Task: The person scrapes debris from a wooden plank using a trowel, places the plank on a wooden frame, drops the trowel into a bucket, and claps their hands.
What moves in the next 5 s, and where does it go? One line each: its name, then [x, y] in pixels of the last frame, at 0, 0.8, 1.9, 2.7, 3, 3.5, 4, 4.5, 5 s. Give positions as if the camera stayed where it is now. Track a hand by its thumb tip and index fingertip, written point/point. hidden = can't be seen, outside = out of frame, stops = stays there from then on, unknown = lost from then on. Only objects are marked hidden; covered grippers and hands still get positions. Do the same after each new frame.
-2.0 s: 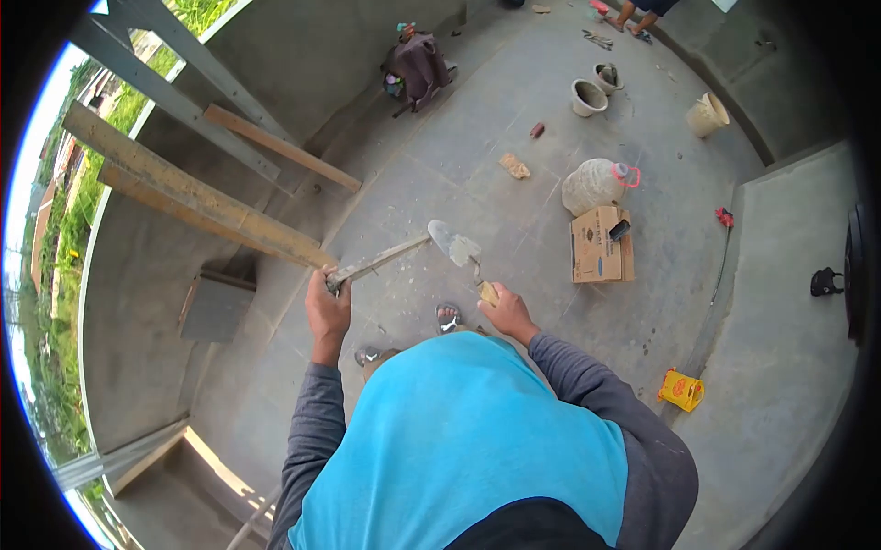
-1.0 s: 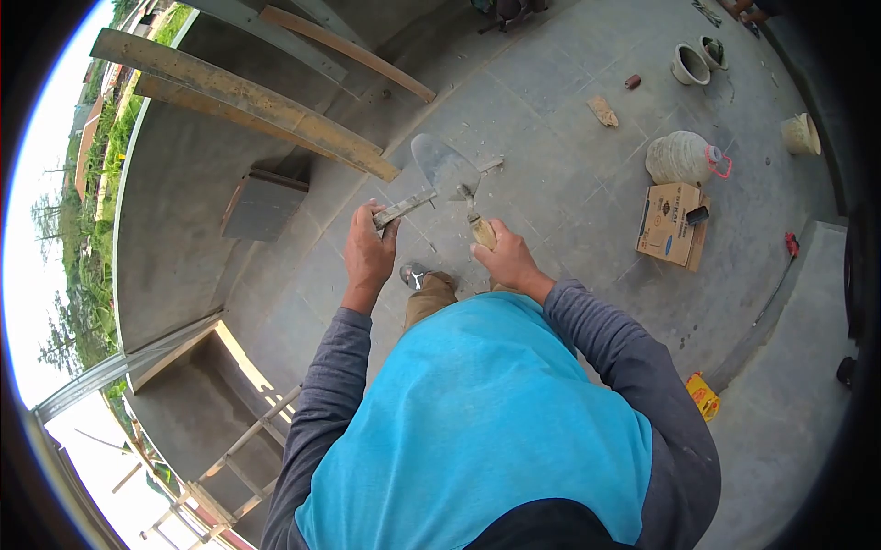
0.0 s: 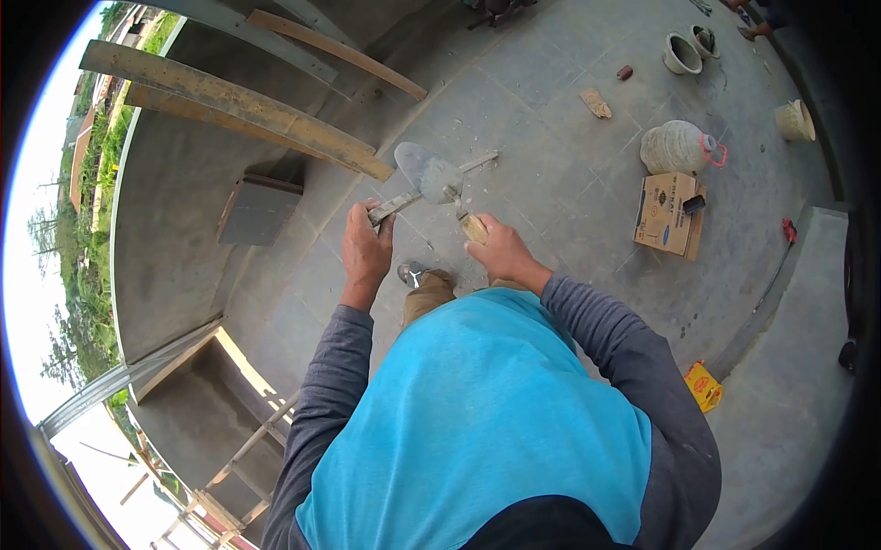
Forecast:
metal trowel with wooden handle: [439, 183] [447, 183] [447, 214] [443, 202] [442, 183] [433, 190] [465, 176] [473, 191] [468, 193]
narrow wooden plank: [412, 197] [417, 191] [430, 187] [434, 189] [435, 190] [443, 186] [441, 190] [434, 197] [428, 195]
left hand: [391, 213]/[374, 206] [390, 211]/[371, 204] [391, 214]/[371, 212] [392, 220]/[374, 217] [400, 214]/[381, 209] [403, 212]/[384, 206] [408, 218]/[388, 215] [401, 226]/[382, 223] [396, 221]/[376, 219]
right hand: [468, 243]/[476, 222] [473, 238]/[480, 216] [477, 255]/[478, 228] [476, 251]/[474, 222] [469, 240]/[468, 213] [465, 243]/[464, 213] [479, 231]/[484, 205] [505, 228]/[494, 208] [504, 229]/[491, 207]

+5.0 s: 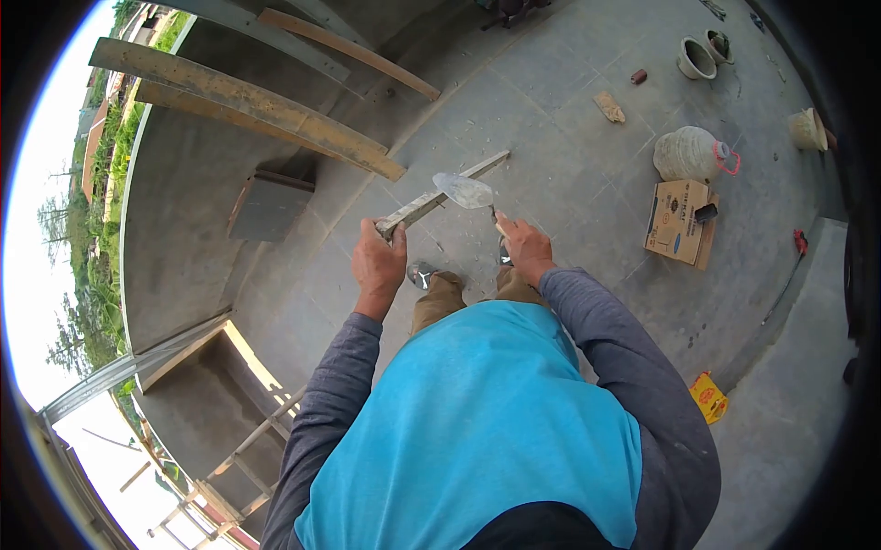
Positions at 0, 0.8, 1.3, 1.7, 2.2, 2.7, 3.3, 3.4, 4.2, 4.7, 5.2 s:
metal trowel with wooden handle: [476, 197] [480, 190] [473, 194] [476, 199] [455, 176] [460, 167] [463, 207] [470, 204] [461, 209] [454, 210] [438, 216]
narrow wooden plank: [434, 198] [435, 190] [428, 194] [426, 194] [435, 193] [441, 190] [425, 201] [433, 197] [423, 191] [414, 193] [439, 178]
left hand: [401, 224]/[382, 221] [402, 214]/[382, 210] [395, 213]/[376, 211] [395, 214]/[376, 212] [407, 219]/[388, 212] [406, 216]/[389, 208] [397, 224]/[380, 217] [401, 221]/[383, 215] [392, 210]/[376, 201] [389, 207]/[373, 198] [386, 202]/[370, 193]
right hand: [512, 234]/[499, 211] [513, 230]/[501, 207] [513, 234]/[497, 210] [512, 241]/[504, 212] [477, 223]/[480, 197] [475, 222]/[484, 193] [489, 229]/[492, 228] [490, 224]/[492, 226] [484, 232]/[489, 236] [480, 234]/[485, 234] [471, 240]/[478, 233]

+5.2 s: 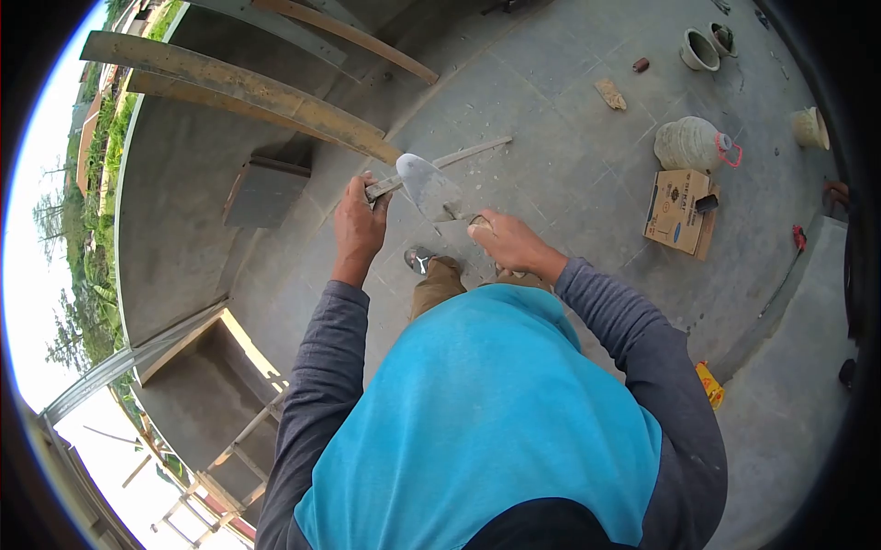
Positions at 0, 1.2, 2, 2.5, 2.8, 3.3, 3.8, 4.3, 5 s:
metal trowel with wooden handle: [439, 201] [436, 221] [445, 188] [448, 189] [447, 185] [449, 181] [442, 191] [443, 195] [466, 166]
narrow wooden plank: [440, 162] [434, 174] [463, 168] [461, 167] [459, 166] [461, 166] [449, 169] [449, 167] [440, 168]
left hand: [386, 187]/[369, 178] [386, 201]/[364, 167] [423, 194]/[403, 184] [426, 189]/[403, 182] [426, 187]/[403, 182] [423, 189]/[401, 182] [419, 189]/[399, 185] [409, 191]/[389, 184] [401, 193]/[381, 188]
right hand: [473, 226]/[480, 219] [474, 248]/[477, 245] [477, 256]/[482, 218] [477, 258]/[480, 219] [480, 252]/[481, 211] [480, 252]/[480, 210] [477, 252]/[474, 213] [484, 244]/[476, 212] [486, 213]/[488, 188]

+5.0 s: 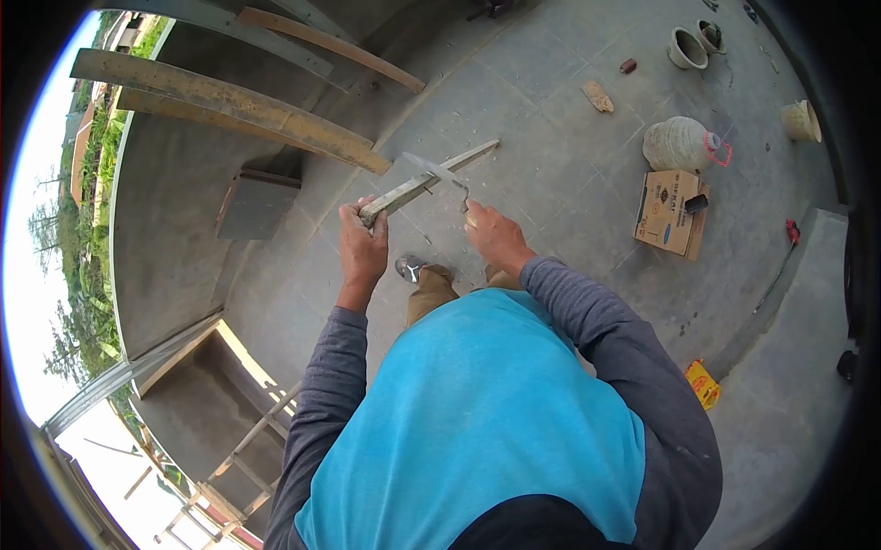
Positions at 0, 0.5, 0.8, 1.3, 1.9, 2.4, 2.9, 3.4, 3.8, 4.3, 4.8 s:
metal trowel with wooden handle: [449, 179] [442, 197] [461, 191] [490, 201] [535, 201] [516, 205] [527, 193] [501, 201] [480, 208] [454, 186] [575, 225]
narrow wooden plank: [421, 183] [431, 179] [430, 187] [425, 205] [445, 215] [443, 218] [478, 209] [450, 213] [444, 217] [457, 212] [460, 206]
left hand: [384, 209]/[364, 205] [384, 215]/[366, 210] [390, 216]/[373, 213] [313, 239]/[308, 237] [331, 244]/[336, 253] [311, 253]/[319, 261] [321, 244]/[328, 251] [339, 226]/[347, 235] [354, 220]/[358, 229] [374, 201]/[375, 210] [399, 206]/[379, 196]
right hand: [470, 225]/[472, 200] [468, 236]/[466, 212] [478, 232]/[480, 208] [507, 239]/[506, 222] [535, 234]/[546, 221] [541, 232]/[546, 214] [552, 222]/[557, 203] [530, 235]/[535, 211] [515, 246]/[519, 221] [496, 228]/[498, 195] [562, 246]/[565, 248]

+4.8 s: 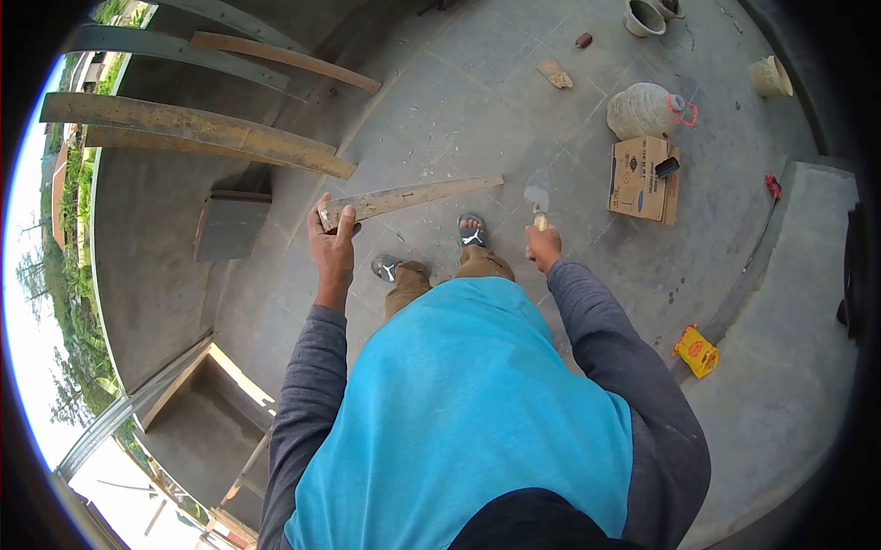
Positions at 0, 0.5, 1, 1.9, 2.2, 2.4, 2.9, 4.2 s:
metal trowel with wooden handle: [538, 202] [513, 218] [453, 187] [453, 213] [454, 210] [491, 213] [482, 312] [346, 267]
narrow wooden plank: [409, 195] [417, 192] [343, 225] [293, 258] [297, 235] [324, 206] [260, 221] [195, 151]
left hand: [346, 203]/[330, 197] [359, 192]/[369, 181] [206, 287]/[236, 255] [184, 351]/[220, 305] [218, 259]/[258, 235] [260, 217]/[299, 182] [211, 215]/[231, 193] [153, 140]/[168, 136]
right hand: [528, 225]/[532, 227] [519, 237]/[524, 237] [476, 211]/[477, 213] [479, 229]/[488, 213] [481, 233]/[490, 215] [506, 242]/[518, 232] [480, 319]/[482, 318] [339, 277]/[346, 280]

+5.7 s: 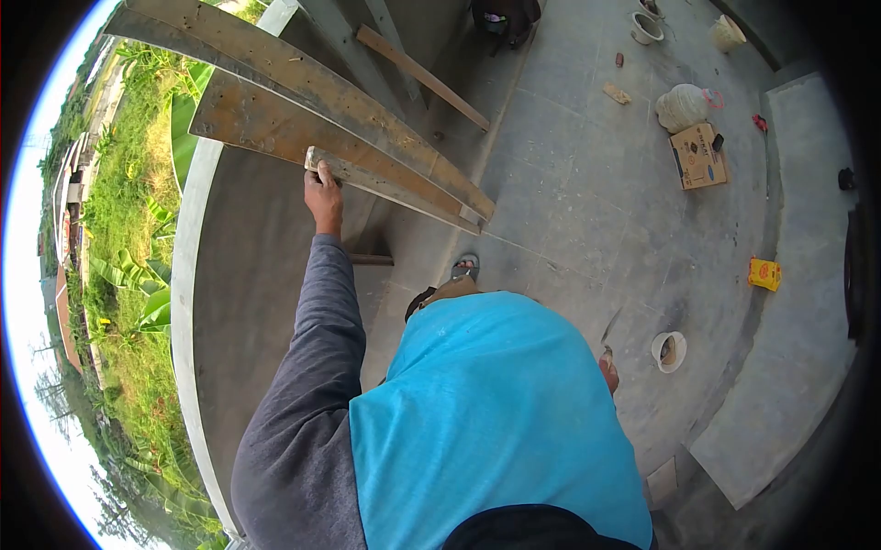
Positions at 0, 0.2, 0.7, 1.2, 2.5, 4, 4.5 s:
metal trowel with wooden handle: [606, 338] [599, 333] [587, 343] [616, 317] [754, 176] outside outside
left hand: [322, 156]/[325, 159] [338, 136]/[341, 145] [322, 140]/[323, 148] [410, 186]/[406, 185] [712, 51]/[704, 48] outside outside
right hand: [604, 351]/[599, 357] [597, 349]/[592, 354] [580, 360]/[575, 364] [610, 332]/[602, 340] [746, 175]/[743, 180] outside outside

